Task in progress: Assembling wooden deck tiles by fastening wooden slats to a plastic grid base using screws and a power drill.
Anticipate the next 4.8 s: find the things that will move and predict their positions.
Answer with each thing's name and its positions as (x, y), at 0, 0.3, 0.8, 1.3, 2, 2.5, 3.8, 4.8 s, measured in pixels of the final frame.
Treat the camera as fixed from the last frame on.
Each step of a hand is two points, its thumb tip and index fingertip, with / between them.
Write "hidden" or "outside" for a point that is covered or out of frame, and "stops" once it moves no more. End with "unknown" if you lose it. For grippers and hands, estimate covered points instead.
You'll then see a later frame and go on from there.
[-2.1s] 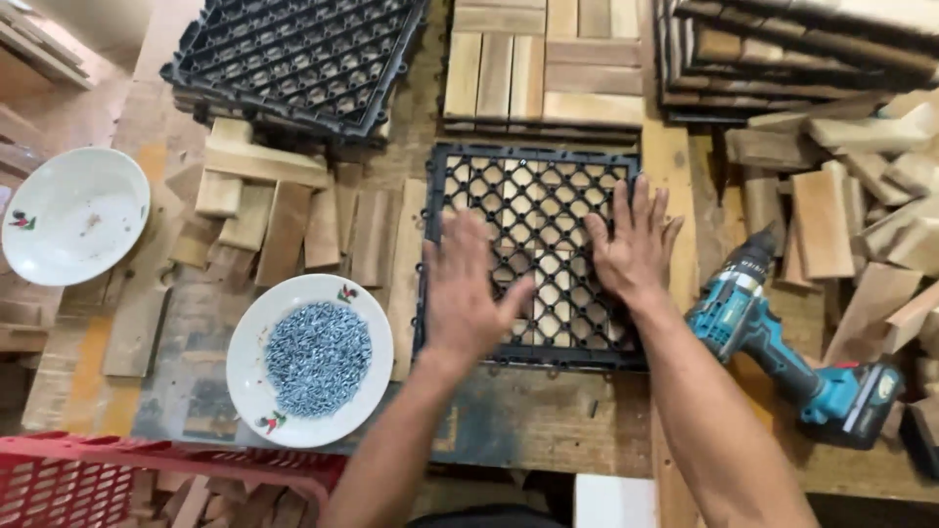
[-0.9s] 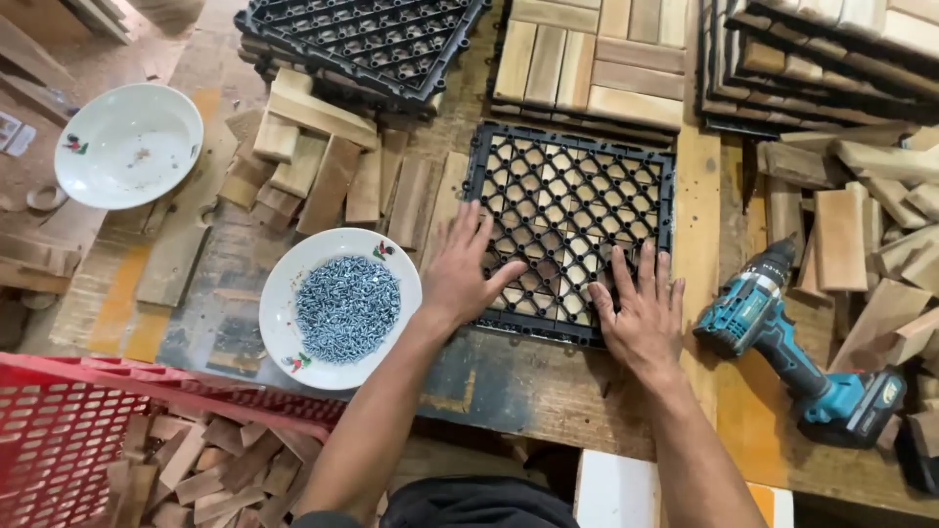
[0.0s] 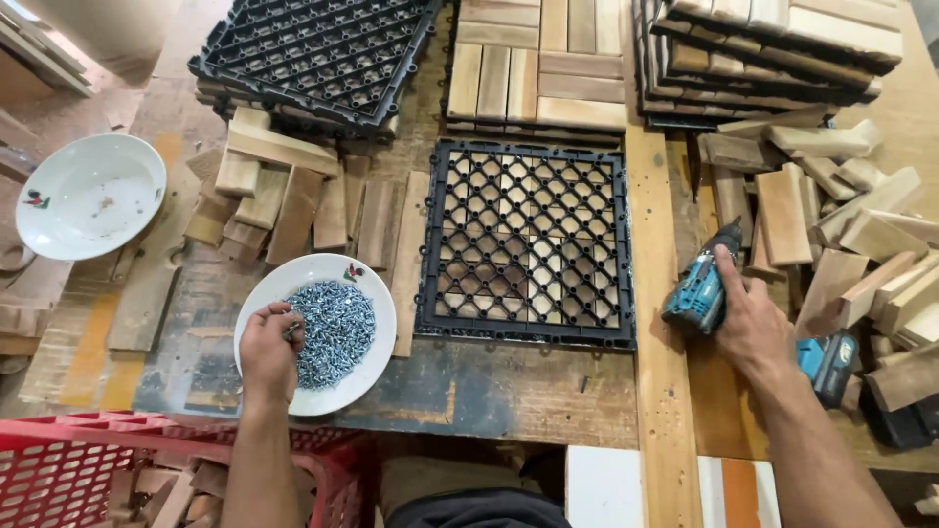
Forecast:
teal and black cordless drill: (729, 305) (771, 315) (719, 390) (679, 417) (752, 241) (726, 193) (701, 213) (680, 321)
handful of small silver screws: (292, 333) (283, 332) (337, 319) (534, 306) hidden hidden (533, 245) (556, 258)
left hand: (290, 320)/(283, 309) (277, 306)/(281, 308) (352, 293)/(352, 280) (537, 267)/(550, 278) (579, 240)/(567, 268) (587, 249)/(570, 274) (546, 221)/(555, 221) (550, 203)/(567, 218)
right hand: (724, 313)/(719, 246) (742, 330)/(791, 251) (698, 418)/(717, 325) (693, 438)/(653, 440) (710, 257)/(727, 233) (692, 214)/(702, 214) (668, 236)/(684, 208) (645, 331)/(655, 323)

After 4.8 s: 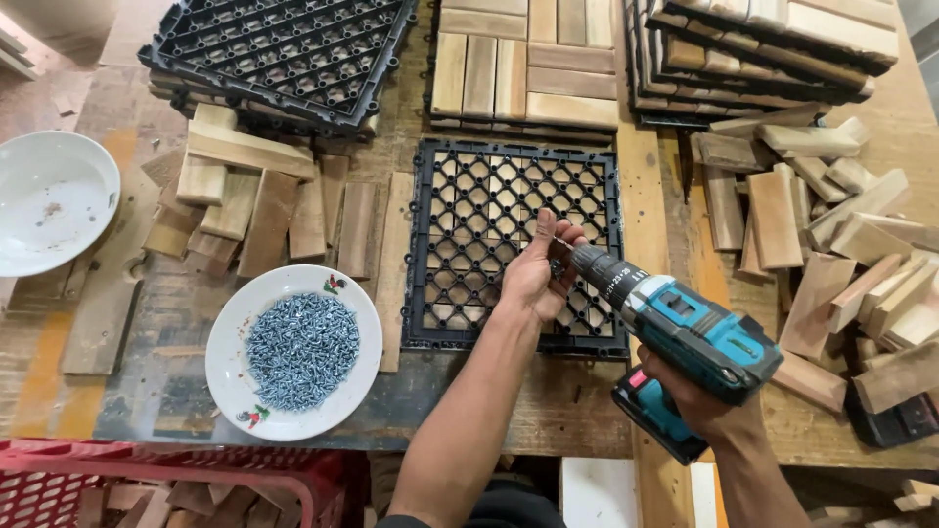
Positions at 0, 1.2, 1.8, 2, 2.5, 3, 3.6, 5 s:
teal and black cordless drill: (684, 337) (752, 237) (723, 195) (715, 195) (757, 322) (789, 324) (741, 256) (750, 370)
handful of small silver screws: (555, 270) (549, 277) (551, 283) (553, 283) (560, 283) (573, 309) (557, 292) (568, 306)
left hand: (548, 214)/(565, 228) (560, 251)/(572, 251) (562, 261)/(573, 252) (563, 260)/(576, 253) (578, 249)/(589, 254) (605, 278)/(610, 289) (567, 271)/(577, 266) (587, 267)/(592, 273)
right hand: (648, 350)/(658, 340) (711, 262)/(721, 262) (692, 233)/(688, 215) (692, 238)/(693, 227) (703, 345)/(723, 342) (747, 364)/(740, 311) (708, 288)/(709, 268) (709, 386)/(732, 350)

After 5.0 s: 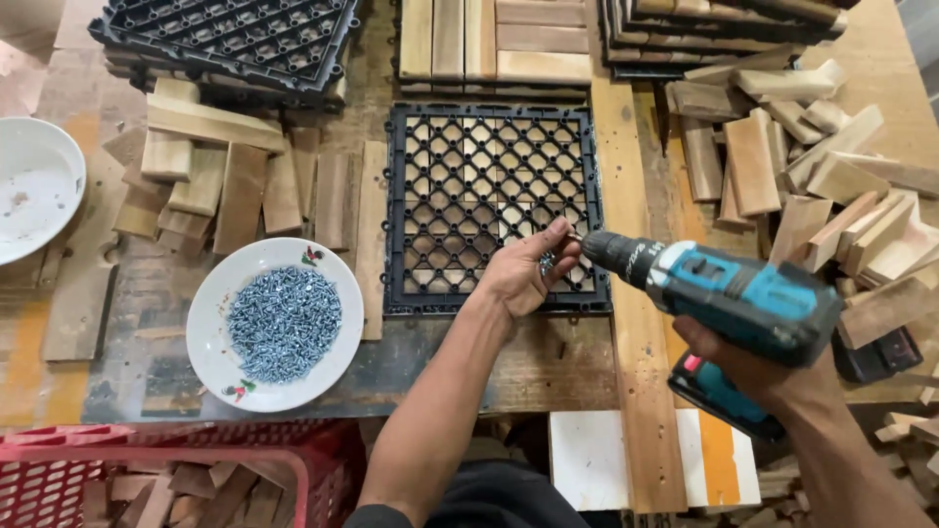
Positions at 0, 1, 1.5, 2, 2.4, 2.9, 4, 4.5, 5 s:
teal and black cordless drill: (726, 308) (742, 261) (709, 251) (687, 248) (726, 318) (722, 345) (656, 237) (671, 305) (668, 342)
handful of small silver screws: (547, 263) (499, 255) (499, 258) (502, 263) (513, 275) (524, 296) (475, 271) (481, 287) (496, 299)
left hand: (563, 221)/(569, 229) (514, 232)/(525, 232) (505, 239)/(522, 230) (527, 245)/(529, 229) (531, 245)/(538, 251) (545, 262)/(551, 276) (487, 248)/(498, 242) (494, 259)/(500, 249) (499, 258)/(506, 269)
right hand: (686, 326)/(709, 291) (686, 273)/(709, 275) (661, 274)/(681, 245) (651, 286)/(667, 255) (674, 329)/(691, 333) (676, 371)/(684, 328) (616, 275)/(637, 265) (632, 325)/(664, 283) (626, 359)/(643, 343)

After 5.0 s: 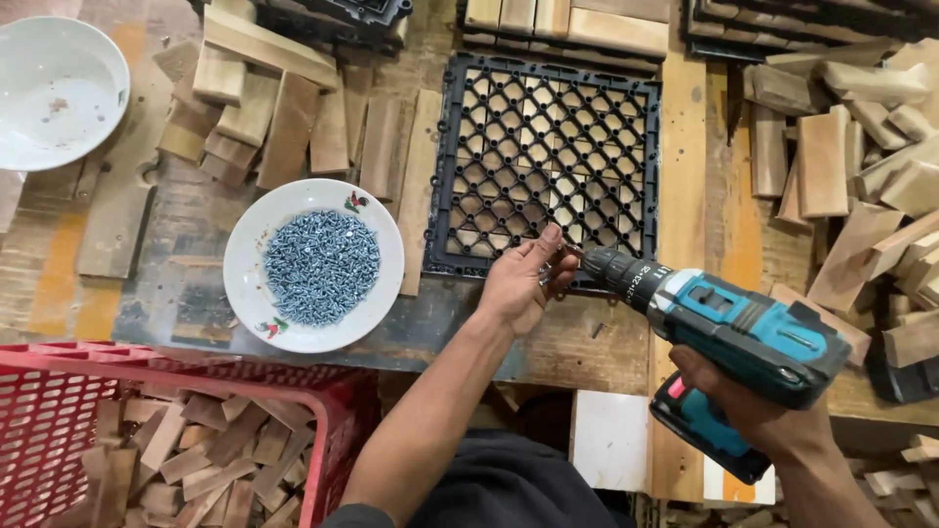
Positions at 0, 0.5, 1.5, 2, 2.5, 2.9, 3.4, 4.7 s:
teal and black cordless drill: (729, 337) (729, 346) (665, 236) (704, 298) (711, 328) (702, 335) (709, 342) (638, 247)
handful of small silver screws: (544, 273) (552, 292) (499, 237) (494, 261) (512, 275) (514, 278) (510, 304) (463, 268)
left hand: (555, 231)/(558, 243) (572, 253)/(575, 264) (524, 217)/(530, 216) (515, 231)/(524, 230) (518, 239)/(532, 244) (517, 236)/(535, 245) (532, 261)/(550, 279) (482, 236)/(491, 236)
right hand: (681, 349)/(699, 336) (691, 375)/(731, 317) (624, 280)/(629, 236) (661, 325)/(712, 268) (655, 341)/(669, 313) (652, 366)/(678, 321) (665, 371)/(693, 300) (605, 295)/(612, 232)

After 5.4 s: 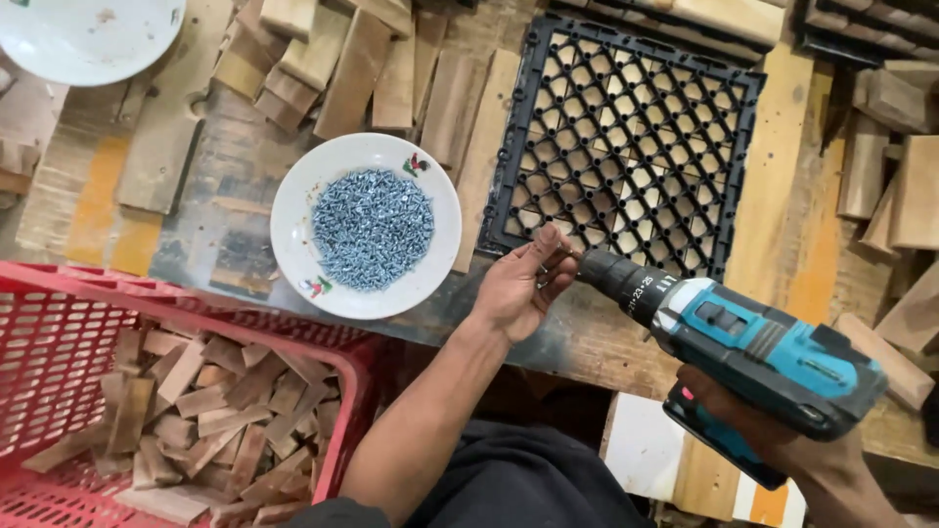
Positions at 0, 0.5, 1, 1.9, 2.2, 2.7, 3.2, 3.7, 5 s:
teal and black cordless drill: (748, 352) (733, 350) (671, 258) (649, 238) (743, 307) (738, 309) (696, 217) (629, 120) (746, 290)
handful of small silver screws: (541, 276) (537, 289) (501, 314) (492, 270) (516, 269) (520, 269) (522, 282) (514, 281) (540, 250)
left hand: (553, 231)/(565, 246) (553, 247)/(567, 264) (522, 293)/(538, 276) (507, 240)/(514, 231) (519, 220)/(535, 224) (526, 219)/(541, 228) (535, 258)/(556, 232) (526, 276)/(540, 240) (547, 206)/(559, 210)
right hand: (692, 380)/(717, 342) (690, 388)/(693, 297) (617, 286)/(635, 226) (622, 288)/(626, 236) (682, 323)/(702, 276) (694, 322)/(704, 270) (648, 257)/(668, 184) (587, 173)/(604, 150) (697, 318)/(714, 266)

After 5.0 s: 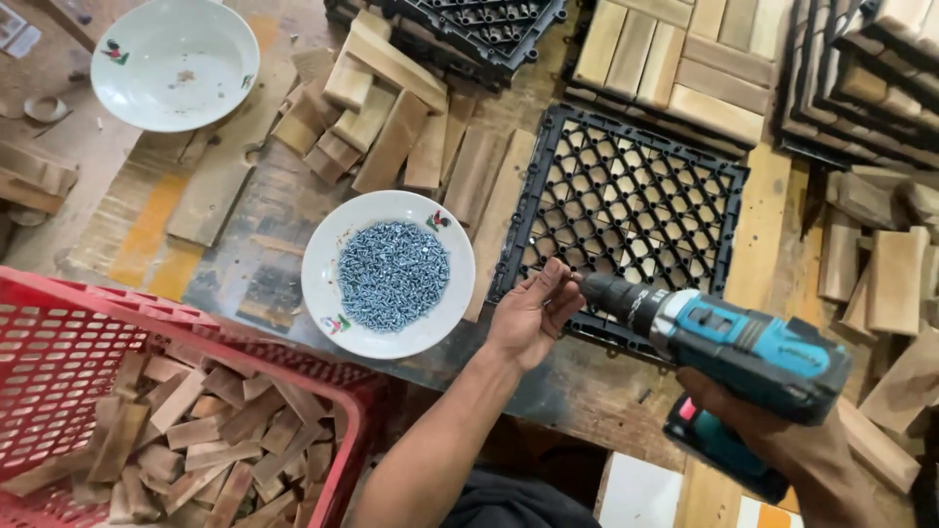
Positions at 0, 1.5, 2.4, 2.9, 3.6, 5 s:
teal and black cordless drill: (734, 355) (624, 169) (757, 357) (739, 374) (679, 174) (707, 225)
left hand: (554, 265)/(565, 270) (554, 272)/(557, 265) (566, 258)/(580, 267) (567, 260)/(582, 272) (586, 259)/(546, 221) (422, 302)/(396, 262)
right hand: (690, 378)/(705, 331) (590, 218)/(591, 186) (704, 366)/(724, 342) (699, 407)/(704, 309) (633, 194)/(647, 169) (659, 237)/(677, 205)

